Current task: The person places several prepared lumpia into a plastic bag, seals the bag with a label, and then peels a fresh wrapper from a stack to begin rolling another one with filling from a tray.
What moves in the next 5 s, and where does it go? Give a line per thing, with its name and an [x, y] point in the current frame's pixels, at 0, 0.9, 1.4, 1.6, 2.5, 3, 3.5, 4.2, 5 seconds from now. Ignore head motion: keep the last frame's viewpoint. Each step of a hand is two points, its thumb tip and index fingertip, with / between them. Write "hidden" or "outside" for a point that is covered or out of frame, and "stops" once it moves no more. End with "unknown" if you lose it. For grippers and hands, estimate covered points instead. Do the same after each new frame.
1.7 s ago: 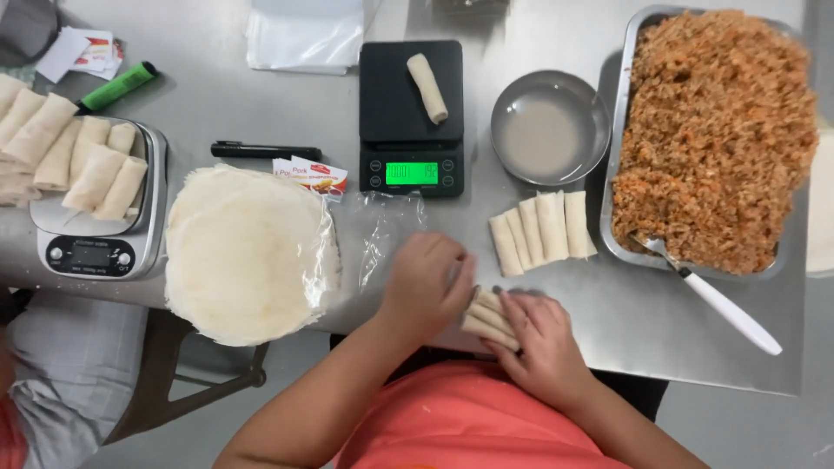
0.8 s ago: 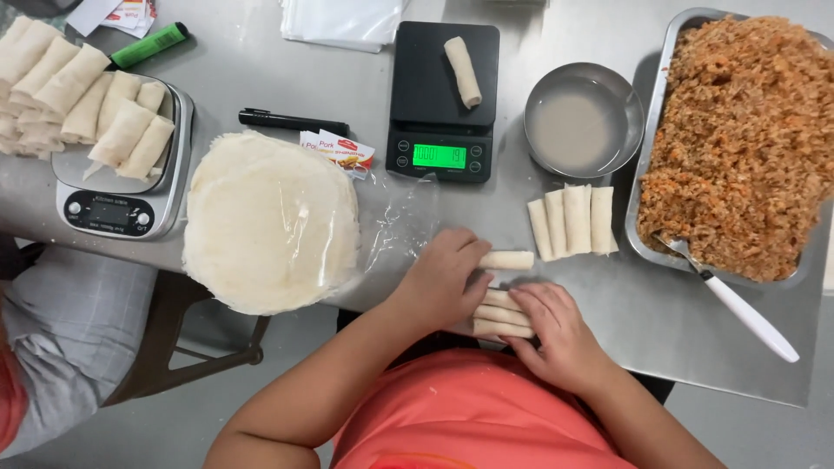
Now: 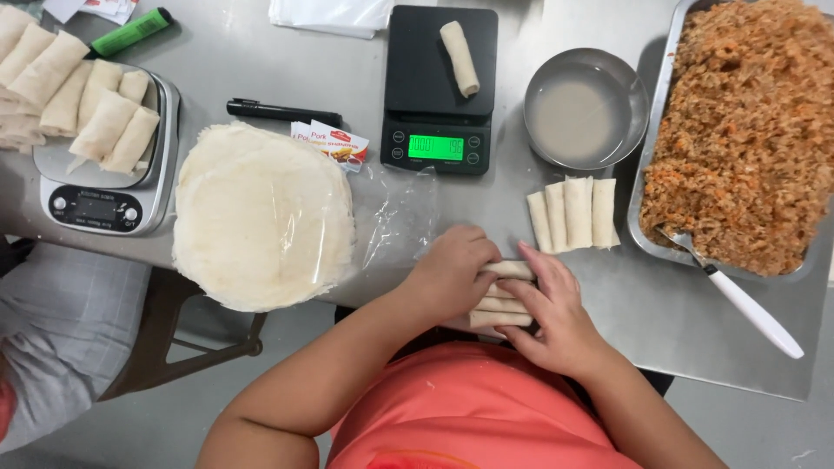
clear plastic bag: [384, 221] [381, 230] [451, 246] [438, 259] [407, 278] [442, 302] [486, 246] [486, 256] [483, 285]
bunch of three lumpia: [502, 306] [519, 308] [513, 319] [509, 312] [489, 310] [478, 309] [464, 284] [442, 231] [441, 283]
lumpia roll: [508, 270] [529, 276] [519, 288] [499, 280] hidden hidden [476, 257] [457, 211] [458, 262]
left hand: [496, 276]/[494, 263] [435, 263]/[428, 261] [472, 319]/[462, 322] [496, 327]/[484, 321] [517, 258]/[517, 253] [496, 257]/[496, 257] [536, 312]/[544, 301] [516, 329]/[501, 326] [512, 315]/[498, 293]
right hand: [496, 324]/[497, 282] [523, 333]/[545, 282] [512, 347]/[534, 275] [503, 335]/[515, 281] [471, 305]/[486, 269] [463, 312]/[484, 278] [474, 327]/[486, 287] [462, 249]/[474, 225] [427, 267]/[434, 246]

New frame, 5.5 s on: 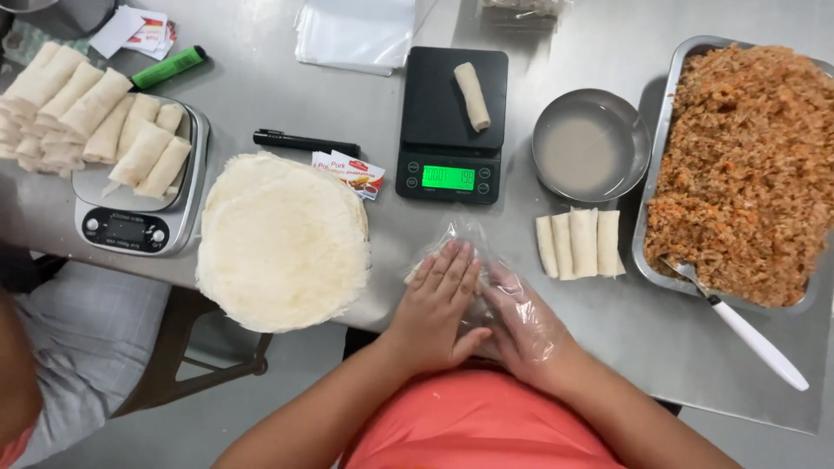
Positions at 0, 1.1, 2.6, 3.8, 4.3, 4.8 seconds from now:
clear plastic bag: [489, 287] [459, 272] [459, 272] [459, 272] [465, 274] [496, 272]
bunch of three lumpia: [424, 271] [431, 265] [431, 265] [431, 265] [431, 265] [481, 274]
lumpia roll: hidden [456, 247] [456, 247] [456, 247] [456, 247] [488, 262]
pair of lumpia rolls: hidden [495, 277] [542, 313] [555, 338] [583, 366] [523, 269]
left hand: [491, 331]/[481, 262] [506, 270]/[508, 258] [536, 347]/[545, 298] [577, 363]/[582, 327] [512, 334]/[502, 348] [486, 289]/[474, 244]
right hand: [471, 335]/[484, 290] [553, 257]/[572, 235] [554, 347]/[565, 319] [563, 380]/[549, 327] [583, 387]/[582, 363] [511, 298]/[532, 272]

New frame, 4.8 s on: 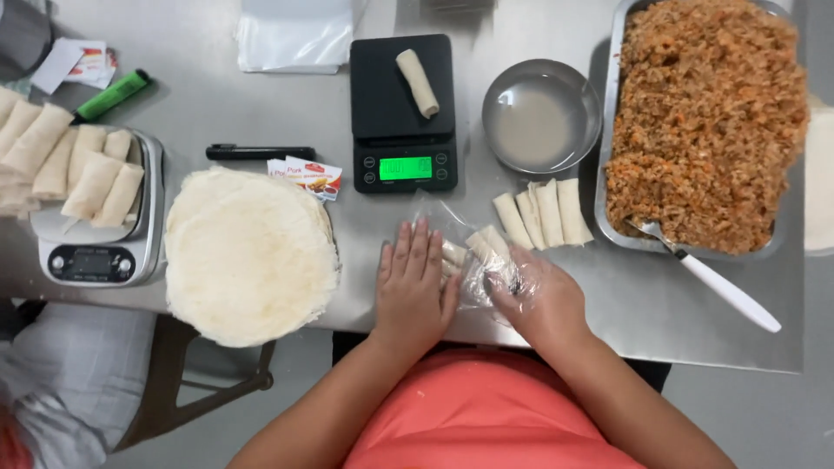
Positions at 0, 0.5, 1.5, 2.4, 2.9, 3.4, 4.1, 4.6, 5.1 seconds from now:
clear plastic bag: [463, 261] [470, 255] [454, 263] [467, 261] [422, 266] [413, 263] [501, 281] stops
bunch of three lumpia: [443, 264] [451, 270] [406, 248] [425, 250] [412, 268] [404, 264] stops
lumpia roll: [451, 251] [454, 252] [431, 228] [454, 238] [438, 254] [429, 251] hidden hidden hidden
pair of lumpia rolls: [493, 254] [487, 253] [464, 240] [478, 230] [461, 243] [451, 237] [445, 236] stops
pair of lumpia rolls: hidden hidden hidden hidden hidden hidden [531, 228] [502, 260] [491, 271]
left hand: [456, 279]/[440, 236] [465, 291]/[437, 239] [485, 279]/[475, 274] [475, 305]/[476, 298] [460, 346]/[464, 347] [448, 350]/[448, 326] [494, 233]/[499, 226] [488, 279]/[498, 252] [502, 298]/[502, 263]
right hand: [483, 284]/[503, 256] [486, 277]/[503, 253] [511, 319]/[511, 312] [516, 319]/[517, 296] [481, 285]/[470, 256] [439, 287]/[462, 260] [549, 232]/[556, 227] [523, 281]/[531, 241] [508, 305]/[526, 260]

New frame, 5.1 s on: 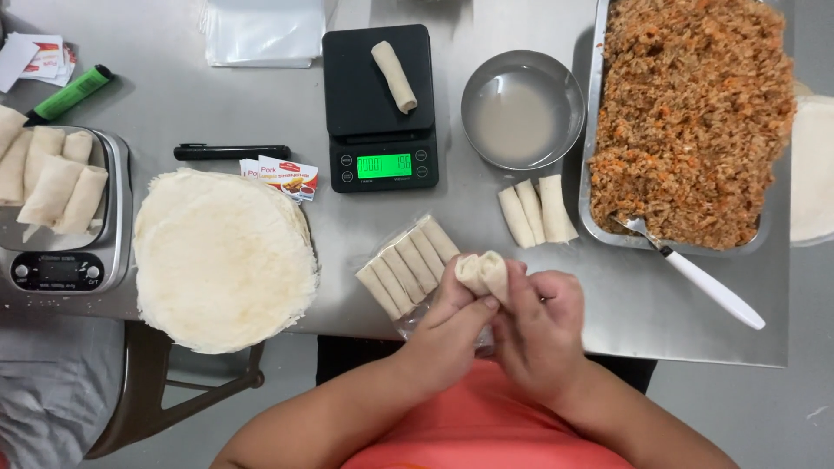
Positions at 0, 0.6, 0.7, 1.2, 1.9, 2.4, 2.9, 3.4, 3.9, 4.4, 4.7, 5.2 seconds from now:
clear plastic bag: [417, 280] [417, 280] [417, 280] [417, 280] [417, 280] [417, 280] [417, 280] [417, 280] [417, 280] [417, 280] [417, 280] [434, 287]
pair of lumpia rolls: [482, 276] [523, 290] [521, 288] [519, 290] [535, 312] [511, 294] [514, 296] [532, 306] [536, 322] [528, 321] [532, 309] [524, 301]
lumpia roll: [516, 218] [520, 230] [523, 239] [531, 264] [553, 263] [530, 259] [522, 273] [546, 286] [548, 301] [533, 300] [541, 288] [530, 279]
lumpia roll: hidden hidden hidden hidden hidden hidden hidden [533, 197] [563, 271] [544, 272] [549, 274] [534, 261]
left hand: [493, 303]/[493, 266] [499, 223]/[520, 210] [502, 229]/[511, 216] [509, 294]/[506, 262] [534, 269]/[544, 247] [498, 261]/[497, 252] [497, 324]/[504, 272] [546, 239]/[559, 232] [533, 273]/[537, 267] [519, 278]/[518, 263] [525, 273]/[528, 263] [431, 311]/[424, 259]
right hand: [500, 311]/[517, 267] [523, 314]/[534, 272] [521, 312]/[533, 275] [517, 302]/[531, 280] [530, 322]/[537, 291] [518, 310]/[521, 282] [513, 311]/[526, 260] [529, 320]/[546, 276] [532, 335]/[547, 290] [529, 333]/[535, 295] [527, 315]/[539, 282] [523, 319]/[547, 268]

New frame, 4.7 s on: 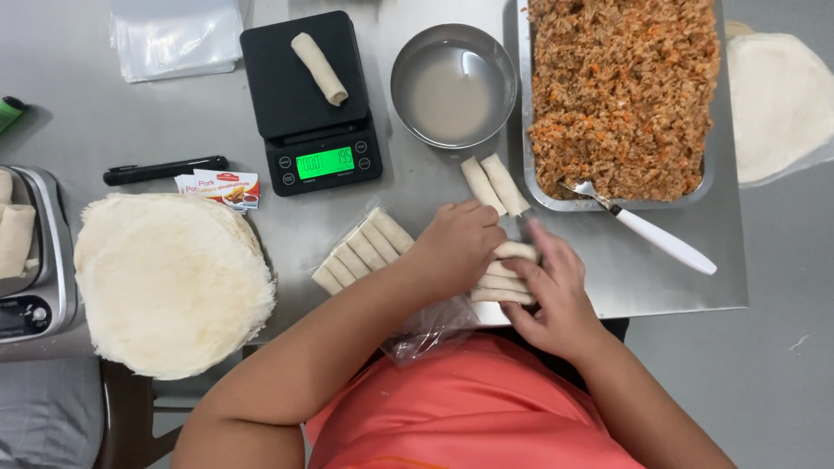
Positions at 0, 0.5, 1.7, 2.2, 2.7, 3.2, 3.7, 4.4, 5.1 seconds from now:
clear plastic bag: [397, 287] [395, 284] [367, 269] [362, 274] [355, 280] [359, 294] [359, 288] [339, 284] [339, 284]
pair of lumpia rolls: [384, 234] [391, 235] [368, 226] stops
pair of lumpia rolls: [502, 289] [494, 282] [524, 333] [440, 291] [407, 298] [407, 317] hidden hidden hidden
lumpia roll: [503, 268] [497, 258] [515, 311] [441, 270] [409, 285] [408, 297] hidden hidden hidden
lumpia roll: [516, 251] [499, 241] [502, 297] [443, 255] [412, 272] [416, 279] hidden hidden hidden
pair of lumpia rolls: [495, 185] [495, 185] [495, 185] [495, 185] [495, 185] [495, 185] [490, 188] [446, 243] [438, 296]
left hand: [492, 253]/[494, 243] [398, 306]/[385, 255] [423, 333]/[410, 339] [434, 334]/[421, 342] [441, 338]/[413, 334] [400, 316]/[395, 277] [438, 336]/[437, 280] [398, 294]/[401, 248] [429, 315]/[438, 273]
right hand: [499, 296]/[505, 261] [496, 300]/[512, 246] [527, 348]/[517, 295] [454, 306]/[467, 239] [446, 335]/[427, 275] [442, 324]/[427, 281] [474, 230]/[493, 215] [484, 225]/[492, 215] [438, 323]/[440, 276]

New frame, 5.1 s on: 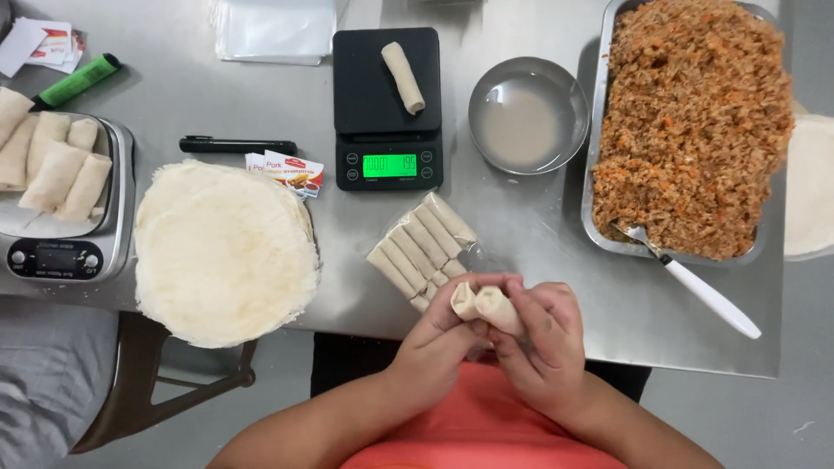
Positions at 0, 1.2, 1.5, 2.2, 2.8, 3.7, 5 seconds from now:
clear plastic bag: [427, 261] [435, 261] [435, 262] [447, 264] [446, 276] [501, 292] [489, 307]
pair of lumpia rolls: [485, 306] [559, 292] [526, 301] [514, 302] [513, 308] hidden hidden
left hand: [490, 320]/[504, 282] [498, 342]/[495, 291] [492, 319]/[486, 310] [491, 318]/[495, 261] [514, 323]/[507, 330] [480, 306]/[473, 237] [438, 311]/[433, 296]
right hand: [497, 330]/[510, 284] [557, 318]/[570, 284] [519, 328]/[525, 299] [504, 322]/[523, 283] [512, 344]/[525, 316] [576, 291]/[592, 300] [569, 289]/[564, 293]

